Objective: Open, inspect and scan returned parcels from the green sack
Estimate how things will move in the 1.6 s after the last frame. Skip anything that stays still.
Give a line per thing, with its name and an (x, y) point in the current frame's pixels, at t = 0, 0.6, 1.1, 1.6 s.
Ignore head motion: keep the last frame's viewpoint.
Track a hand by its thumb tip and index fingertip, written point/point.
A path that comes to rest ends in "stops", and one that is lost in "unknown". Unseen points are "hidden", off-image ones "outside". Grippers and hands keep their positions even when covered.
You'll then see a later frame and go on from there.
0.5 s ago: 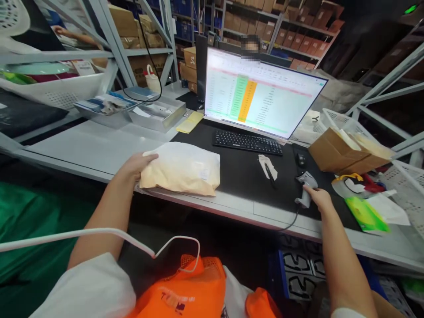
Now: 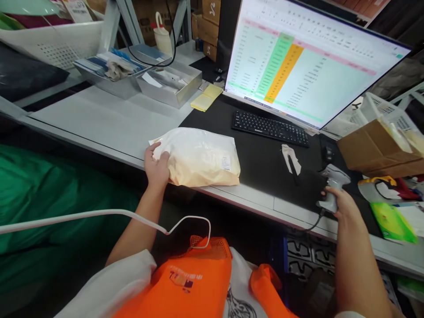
grey barcode scanner: (334, 184) (280, 174) (317, 180) (338, 184)
left hand: (166, 154)/(159, 145) (167, 155)/(162, 146) (167, 156)/(160, 147) (172, 168)/(179, 152)
right hand: (323, 188)/(327, 189) (271, 191)/(269, 186) unknown

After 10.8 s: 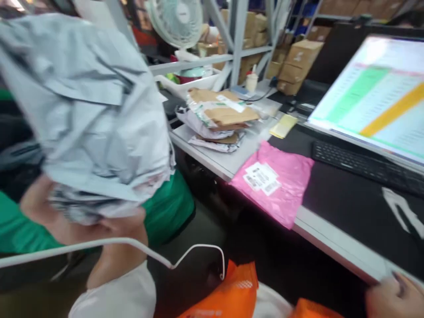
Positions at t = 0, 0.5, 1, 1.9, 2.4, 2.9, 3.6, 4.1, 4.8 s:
crumpled grey-white poly mailer: hidden hidden (197, 88) (205, 91) stops
pink poly mailer: (275, 181) (275, 181) (275, 181) (275, 181) (279, 177) (353, 168) (264, 164) (272, 166) (333, 203)

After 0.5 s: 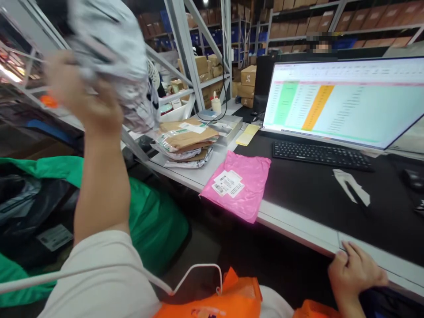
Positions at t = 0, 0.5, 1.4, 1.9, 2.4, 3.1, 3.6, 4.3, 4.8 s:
grey barcode scanner: hidden outside outside outside (416, 223) outside outside stops
crumpled grey-white poly mailer: hidden (157, 123) (167, 123) stops
pink poly mailer: (238, 184) (238, 184) (238, 184) (240, 180) (277, 160) (229, 171) (234, 171) (282, 192) (286, 200)
black utility knife: (356, 198) (356, 198) (356, 198) (356, 198) (356, 198) (356, 198) (356, 195) (354, 190) (372, 207)

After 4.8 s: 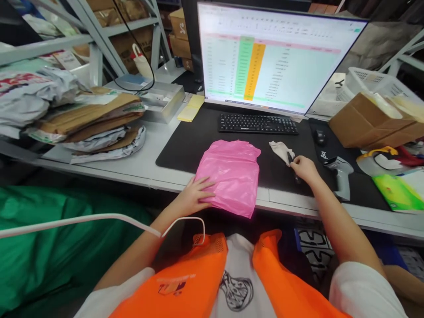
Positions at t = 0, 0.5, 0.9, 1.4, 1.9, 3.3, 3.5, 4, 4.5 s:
pink poly mailer: (230, 175) (237, 171) (237, 171) (251, 173) (253, 175) (251, 177) (249, 180) (229, 188) (231, 185)
black utility knife: (293, 165) (241, 161) (255, 183) (284, 181) (283, 217) (304, 179) stops
flat beige product box: hidden hidden hidden hidden hidden (268, 191) (264, 203) (242, 204) (244, 203)
left hand: (210, 203)/(214, 195) (224, 199)/(224, 193) (214, 195)/(217, 194) (258, 208)/(263, 204) (242, 186)/(244, 175) (252, 209)/(254, 200) (252, 220)/(240, 218) (218, 216)/(209, 223) (229, 214)/(233, 206)
right hand: (291, 164)/(292, 165) (246, 164)/(239, 159) (260, 185)/(251, 183) (286, 186)/(279, 173) (291, 230)/(278, 221) (258, 202)/(262, 199) (263, 220)/(263, 200) (257, 210)/(251, 200) (257, 218)/(256, 209)

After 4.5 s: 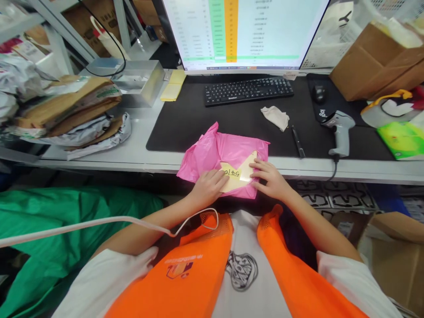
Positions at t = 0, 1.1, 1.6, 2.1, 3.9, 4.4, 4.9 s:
grey barcode scanner: (342, 130) (342, 130) (342, 130) (342, 130) hidden (326, 125) (332, 129)
pink poly mailer: (224, 160) (232, 152) (246, 163) (241, 164) (251, 177) stops
flat beige product box: (237, 174) (238, 140) (254, 135) hidden (220, 151) stops
left hand: (223, 185)/(227, 178) (221, 149)/(224, 148) (228, 141)/(234, 133) (213, 140)/(214, 129) (205, 146)/(202, 146) (204, 148)/(200, 148) (203, 150)/(200, 150)
right hand: (250, 185)/(249, 178) (265, 170)/(272, 181) (262, 141)/(260, 135) unknown

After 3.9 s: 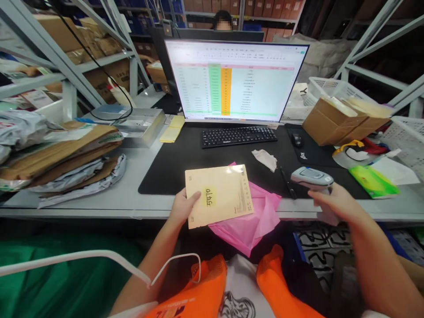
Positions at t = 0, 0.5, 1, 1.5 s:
left hand: (204, 191)/(200, 188) (202, 191)/(197, 190) (201, 193)/(197, 192) (194, 192)/(192, 191)

